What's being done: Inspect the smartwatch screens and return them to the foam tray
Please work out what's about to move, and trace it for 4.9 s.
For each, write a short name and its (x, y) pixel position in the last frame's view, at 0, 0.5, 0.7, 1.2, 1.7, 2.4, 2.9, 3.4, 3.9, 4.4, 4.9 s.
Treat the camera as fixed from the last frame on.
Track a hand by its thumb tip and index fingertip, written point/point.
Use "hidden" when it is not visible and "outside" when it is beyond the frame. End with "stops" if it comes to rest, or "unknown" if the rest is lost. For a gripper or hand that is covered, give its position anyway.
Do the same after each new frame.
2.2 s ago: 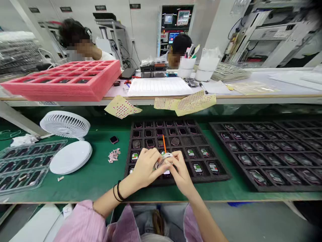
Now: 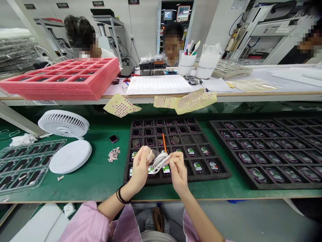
white USB cable: (160, 161) (148, 169) (148, 169) (148, 169) (148, 169) (148, 169) (148, 169) (148, 169) (148, 172) (148, 173) (149, 178)
clear plastic wrapper: (160, 157) (158, 154) (158, 153) (173, 143) (161, 146) hidden hidden hidden hidden hidden hidden
left hand: (149, 148)/(147, 161) (156, 143)/(155, 153) (153, 143)/(153, 151) (143, 137)/(150, 143) (161, 151)/(160, 155) unknown
right hand: (172, 163)/(165, 167) (164, 152)/(160, 154) (171, 151)/(167, 153) (181, 150)/(176, 152) (168, 155)/(162, 156) (177, 163)/(170, 162) unknown

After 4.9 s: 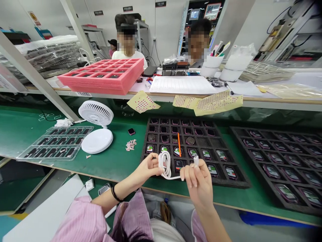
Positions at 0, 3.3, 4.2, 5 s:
white USB cable: (166, 165) hidden hidden (169, 210)
white charger adapter: (90, 184) (87, 188) (125, 170) (172, 172)
left hand: (166, 170)/(162, 161) (92, 187)/(89, 189) (127, 184)/(123, 177) (173, 182)/(173, 166)

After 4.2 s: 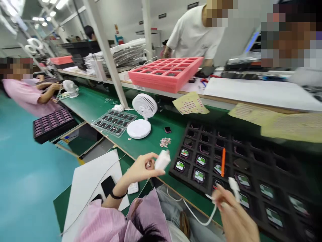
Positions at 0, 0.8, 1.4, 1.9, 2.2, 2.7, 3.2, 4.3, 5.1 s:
white USB cable: hidden (203, 221) (209, 216) (210, 217) (208, 216) (195, 216) (195, 214) (210, 218) (215, 217)
white charger adapter: (163, 160) (214, 185) (231, 186) (228, 186) (226, 186) (224, 189) (222, 188) (224, 192) (224, 197)
left hand: (163, 173)/(159, 165) (215, 197)/(217, 179) (208, 187)/(217, 173) (208, 183)/(205, 181) (208, 180)/(208, 186) (208, 175)/(201, 191) (207, 175)/(200, 190) (194, 194)/(216, 207) (196, 196)/(198, 197)

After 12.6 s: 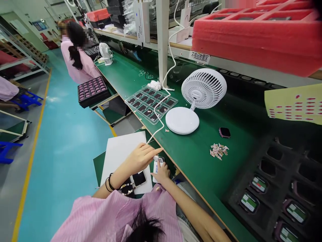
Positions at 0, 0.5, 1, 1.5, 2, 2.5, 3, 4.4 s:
white USB cable: (158, 112) (162, 104) (182, 95) (207, 89) (211, 90) (204, 89) (202, 89) (205, 96)
white power bank: (158, 167) (160, 172) (181, 179) (253, 204) (255, 203) (250, 191) (254, 192) (227, 173)
left hand: (153, 154)/(166, 147) (158, 155)/(168, 146) (187, 152)/(189, 152) (255, 200)/(222, 177) (259, 199)/(223, 178) (243, 183)/(220, 171) (241, 182)/(221, 170) (215, 141)/(220, 134)
right hand: (153, 175)/(158, 159) (162, 184)/(163, 159) unknown

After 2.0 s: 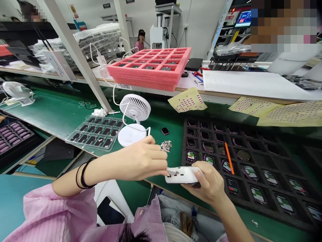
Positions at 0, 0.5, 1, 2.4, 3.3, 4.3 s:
white USB cable: (124, 118) (122, 117) (122, 117) (133, 117) (124, 116) (99, 122)
white power bank: (182, 175) (180, 169) (181, 168) (167, 165) (157, 168) (137, 168)
left hand: (169, 174)/(156, 172) (166, 168)/(154, 169) (166, 168)/(155, 167) (145, 148)/(148, 141) (148, 142)/(151, 130) (112, 137)/(110, 139)
right hand: (186, 174)/(189, 172) (188, 171)/(180, 165) (189, 171)/(180, 162) (168, 175)/(175, 144) (160, 179)/(162, 146) (145, 179)/(134, 154)

